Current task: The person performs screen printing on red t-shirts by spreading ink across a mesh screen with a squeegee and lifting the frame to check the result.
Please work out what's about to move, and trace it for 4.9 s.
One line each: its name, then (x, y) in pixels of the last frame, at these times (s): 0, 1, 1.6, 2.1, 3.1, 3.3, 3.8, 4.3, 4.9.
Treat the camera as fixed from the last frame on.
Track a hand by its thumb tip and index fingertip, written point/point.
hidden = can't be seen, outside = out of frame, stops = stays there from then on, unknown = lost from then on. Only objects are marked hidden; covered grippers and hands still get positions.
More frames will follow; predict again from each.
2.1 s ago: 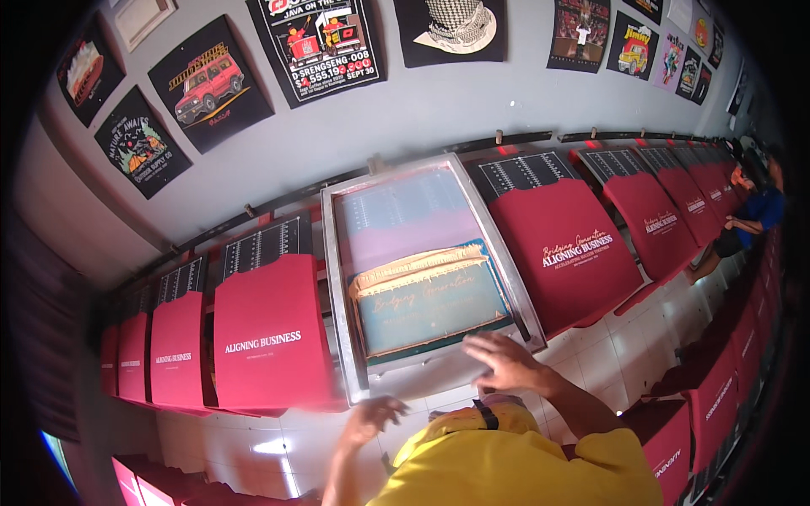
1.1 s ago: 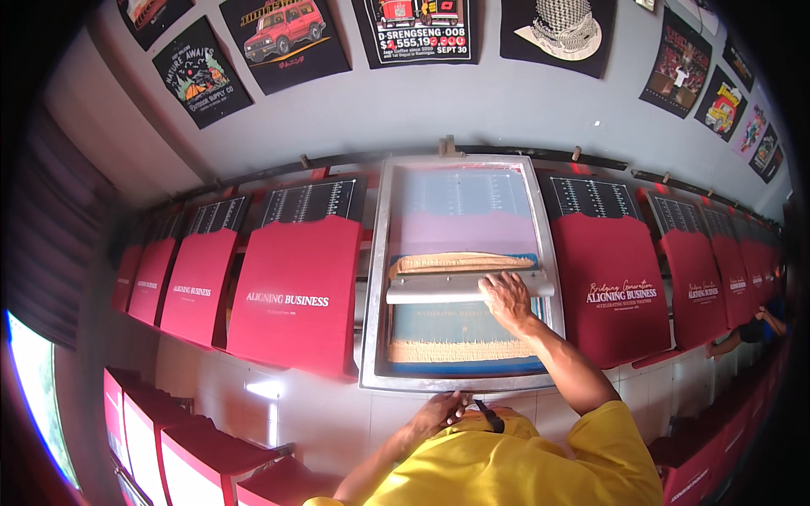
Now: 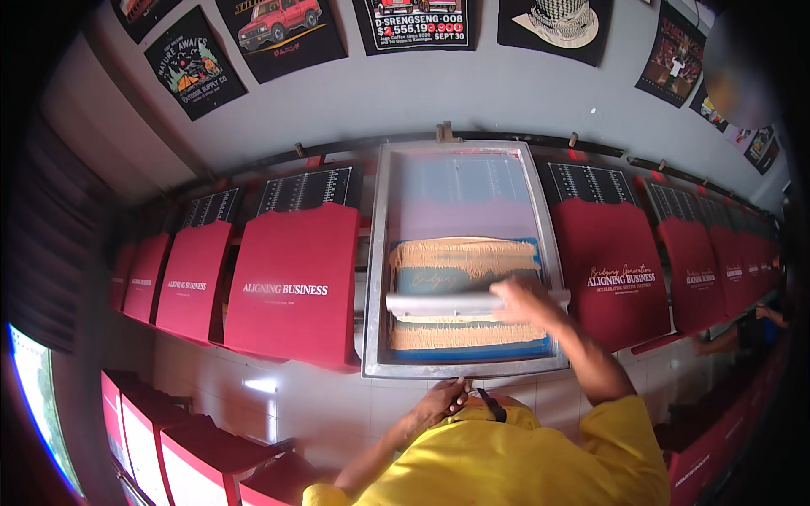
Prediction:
aluminum screen printing frame: (462, 250) (462, 250) (462, 250) (462, 250) (462, 250) (462, 250) (466, 247) (463, 247) (399, 251)
metal-handled squeegee: (473, 304) (466, 343) (460, 277) (465, 350) (465, 338) (466, 353) (464, 358) (462, 359) (393, 374)
left hand: (464, 377)/(470, 391) (400, 342)/(406, 336) (397, 283)/(404, 276) (397, 350)/(406, 337) (396, 340)/(406, 330) (400, 363)/(411, 346) (378, 343)/(370, 323) (355, 327)/(358, 337) (289, 326)/(296, 331)
right hand: (497, 313)/(498, 299) (522, 353)/(524, 341) (515, 285)/(514, 275) (523, 352)/(521, 344) (523, 342)/(523, 336) (507, 368)/(516, 349) (546, 323)/(555, 310) (561, 312)/(558, 315) (517, 328)/(514, 329)

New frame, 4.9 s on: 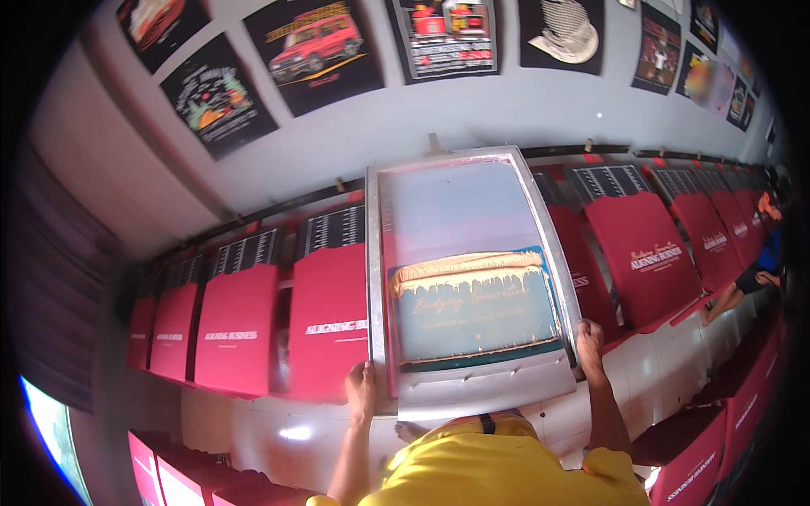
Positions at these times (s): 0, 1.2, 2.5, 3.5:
aluminum screen printing frame: (466, 271) (365, 288) stops
metal-handled squeegee: (485, 388) (376, 387) (362, 380) (362, 297)
left hand: (366, 363)/(371, 368) (287, 363)/(290, 364) (352, 413)/(368, 417) (362, 409)/(367, 419)
right hand: (583, 320)/(578, 323) (474, 333)/(474, 342) (385, 386)/(380, 372) (375, 300)/(385, 287)

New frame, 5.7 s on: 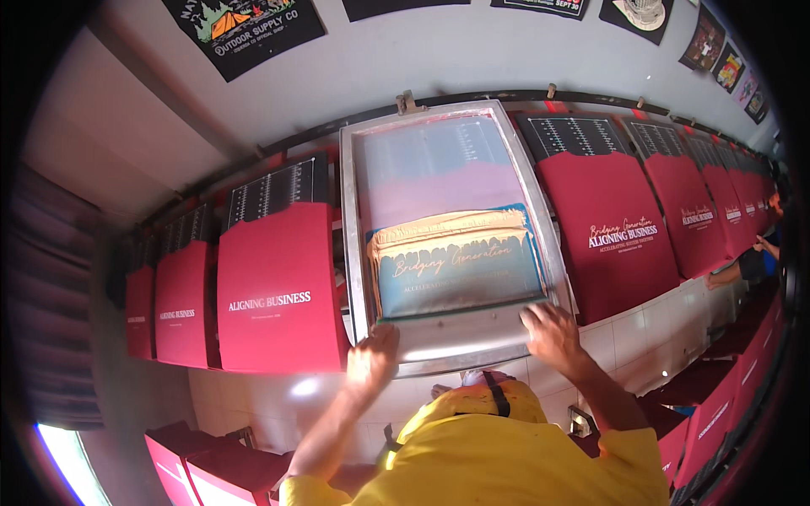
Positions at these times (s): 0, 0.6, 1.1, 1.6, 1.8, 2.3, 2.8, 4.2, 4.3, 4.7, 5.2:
aluminum screen printing frame: (447, 228) (447, 228) (447, 228) (447, 228) (457, 228) (448, 226) (433, 225) (296, 256) (298, 254) (284, 259) (282, 263)
metal-handled squeegee: (461, 334) (451, 262) (462, 333) (469, 346) (466, 352) (460, 349) (453, 353) (307, 360) (309, 360) (291, 363) (288, 357)
left hand: (385, 338)/(391, 330) (381, 278)/(389, 265) (387, 342)/(394, 334) (407, 375)/(406, 346) (392, 356)/(376, 327) (349, 329)/(350, 339) (331, 330)/(335, 326) (232, 334)/(238, 333) (234, 334)/(239, 333) (220, 336)/(225, 335) (282, 393)/(299, 391)
right hand: (531, 312)/(525, 300) (517, 260)/(514, 249) (529, 324)/(527, 317) (504, 362)/(518, 329) (541, 311)/(553, 294) (561, 280)/(558, 282) (565, 290)/(563, 291) (398, 313)/(401, 315) (398, 313)/(401, 315) (375, 320)/(387, 310) (302, 369)/(290, 347)

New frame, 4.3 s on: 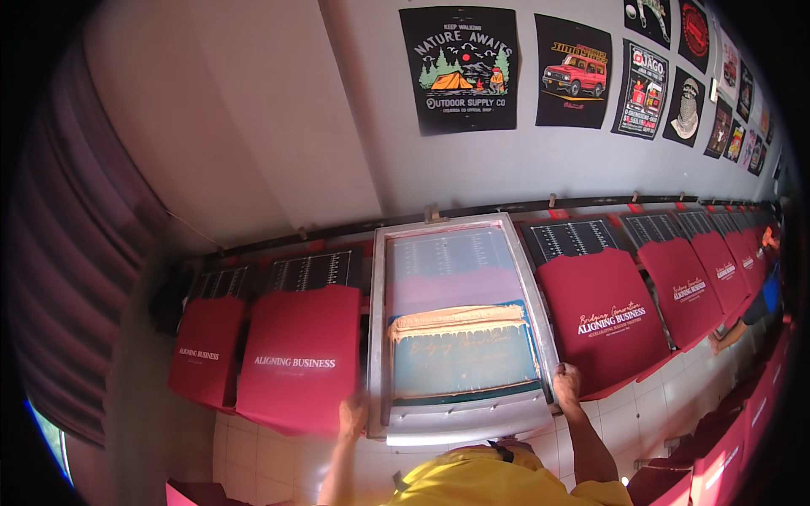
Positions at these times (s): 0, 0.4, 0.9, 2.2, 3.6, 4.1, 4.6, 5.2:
metal-handled squeegee: (470, 420) (468, 419) (471, 411) (456, 332) (469, 393) (466, 407) (458, 343) (461, 373)
left hand: (365, 396)/(366, 397) (365, 395)/(364, 395) (461, 450)/(466, 450) (463, 437)/(470, 449) (407, 404)/(410, 397) (403, 410)/(408, 401) (396, 350)/(399, 348) (401, 375)/(406, 368)
right hand: (560, 364)/(556, 369) (556, 367)/(559, 360) (486, 421)/(475, 400) (477, 337)/(474, 332) (525, 392)/(525, 381) (525, 399)/(524, 398) (513, 340)/(510, 330) (520, 365)/(517, 360)

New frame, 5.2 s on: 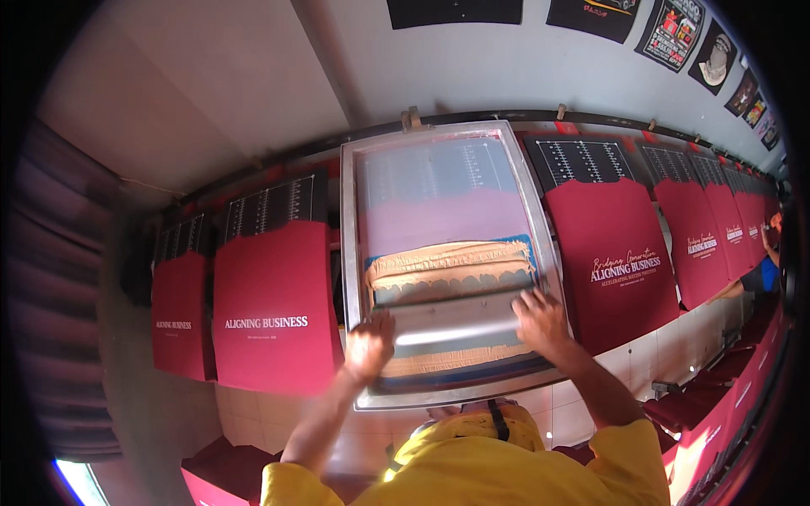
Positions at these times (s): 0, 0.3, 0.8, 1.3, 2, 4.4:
metal-handled squeegee: (456, 324) (449, 272) (461, 369) (464, 372) (455, 373) (450, 364)
left hand: (384, 328)/(390, 320) (375, 286)/(382, 280) (391, 380)/(397, 369) (407, 395)/(390, 362) (341, 348)/(346, 357) (333, 354)/(325, 353)
right hand: (524, 314)/(521, 308) (515, 274)/(513, 261) (523, 367)/(522, 351) (525, 354)/(540, 333) (560, 305)/(554, 313) (542, 300)/(541, 296)

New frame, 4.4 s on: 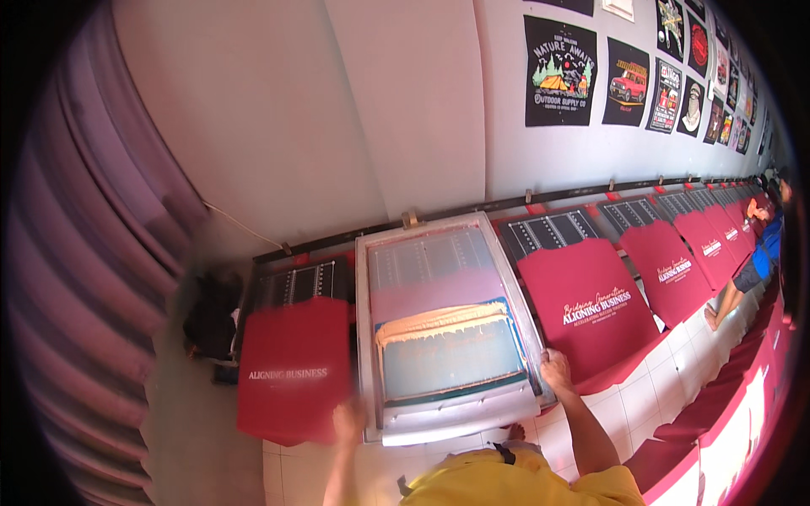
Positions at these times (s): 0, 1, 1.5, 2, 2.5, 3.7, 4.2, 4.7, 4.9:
metal-handled squeegee: (459, 414) (452, 355) (444, 325) (463, 394) (457, 381) (453, 381) (448, 358) (451, 374) (458, 410)
left hand: (358, 400)/(353, 401) (460, 433)/(473, 441) (460, 430)/(468, 440) (454, 436)/(449, 426) (396, 394)/(399, 389) (390, 388)/(393, 387) (393, 369)/(395, 368) (391, 382)/(395, 379) (396, 422)/(404, 410)
right hand: (543, 353)/(544, 352) (474, 360)/(466, 348) (467, 333)/(466, 318) (484, 396)/(478, 383) (511, 374)/(510, 365) (511, 374)/(502, 358) (506, 350)/(502, 345) (511, 366)/(505, 354) (516, 402)/(513, 391)

